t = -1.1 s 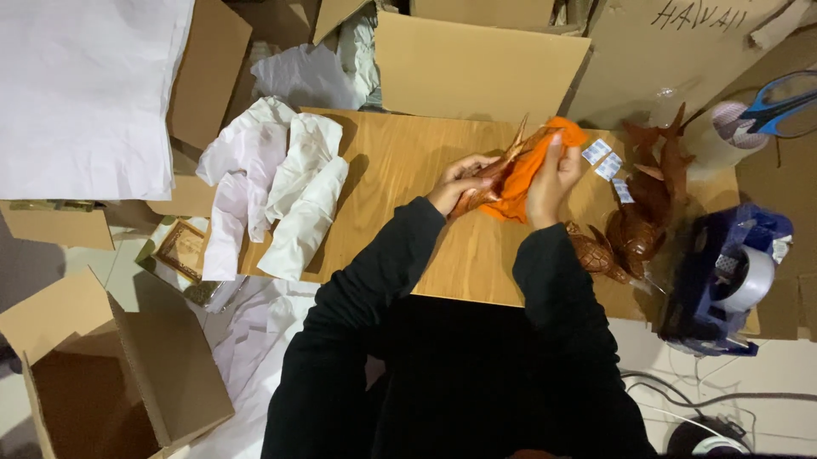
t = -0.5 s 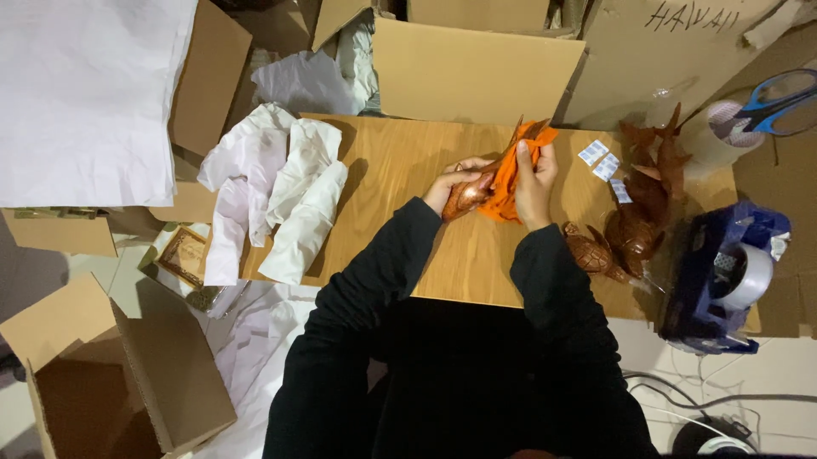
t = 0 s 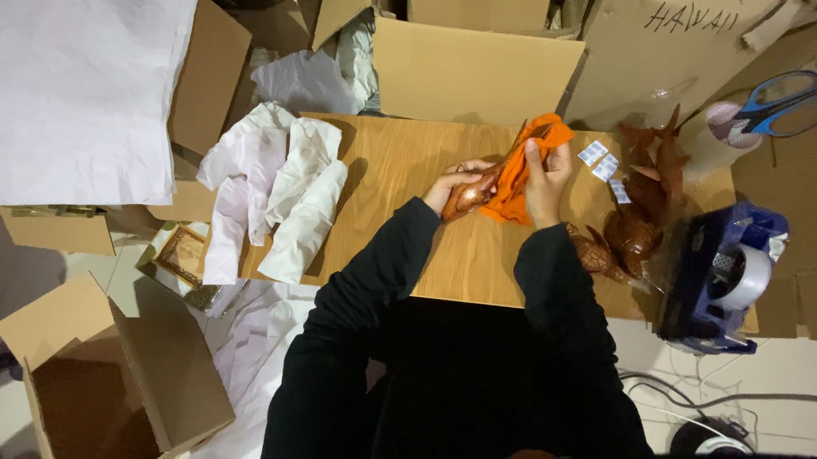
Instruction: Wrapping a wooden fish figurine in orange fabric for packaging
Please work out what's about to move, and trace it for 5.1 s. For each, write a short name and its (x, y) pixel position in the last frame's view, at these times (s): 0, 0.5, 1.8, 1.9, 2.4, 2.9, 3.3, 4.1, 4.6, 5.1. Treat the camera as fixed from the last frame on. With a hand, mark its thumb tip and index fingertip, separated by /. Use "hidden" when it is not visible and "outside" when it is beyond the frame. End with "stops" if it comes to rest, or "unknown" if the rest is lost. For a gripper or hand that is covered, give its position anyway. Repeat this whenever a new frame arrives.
orange cloth: (520, 170) (519, 171) (523, 166) (509, 173) (496, 161) (489, 168) (493, 164) (505, 162) (490, 171) (490, 175)
left hand: (481, 173)/(495, 165) (479, 178)/(491, 168) (485, 183)/(502, 180) (482, 174)/(494, 166) (468, 154)/(476, 157) (476, 158)/(479, 153) (472, 160)/(467, 149) (478, 170)/(474, 155) (463, 150)/(468, 146) (476, 158)/(482, 156)
right hand: (530, 143)/(544, 126) (534, 140)/(539, 129) (541, 137)/(528, 139) (519, 145)/(508, 151) (481, 162)/(486, 147) (486, 147)/(495, 145) (488, 158)/(492, 176) (491, 162)/(491, 168) (495, 148)/(505, 134) (503, 153)/(494, 143)

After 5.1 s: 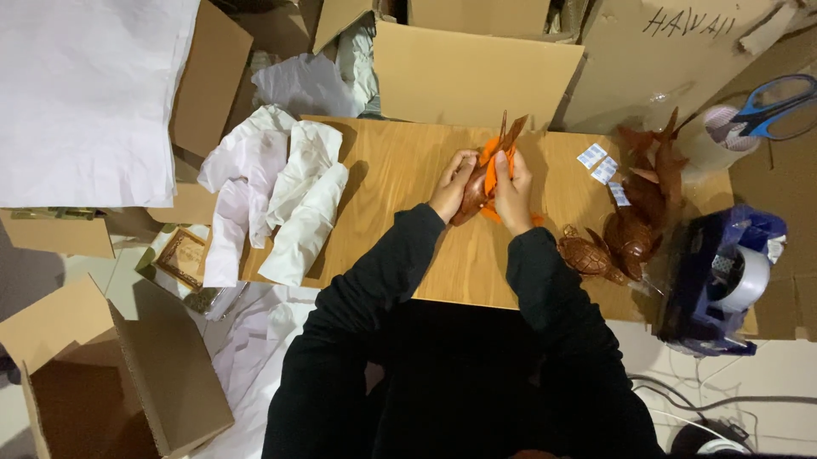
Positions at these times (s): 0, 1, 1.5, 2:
wooden fish figurine: (481, 180) (476, 180) (447, 156) (455, 154)
orange cloth: (493, 175) (498, 174) (474, 167) (488, 169)
left hand: (479, 158)/(485, 156) (474, 152)/(480, 158) (438, 138)/(450, 134) (446, 137)/(459, 133)
right hand: (505, 154)/(497, 144) (497, 151)/(503, 140) (453, 181)/(454, 156) (486, 180)/(492, 161)

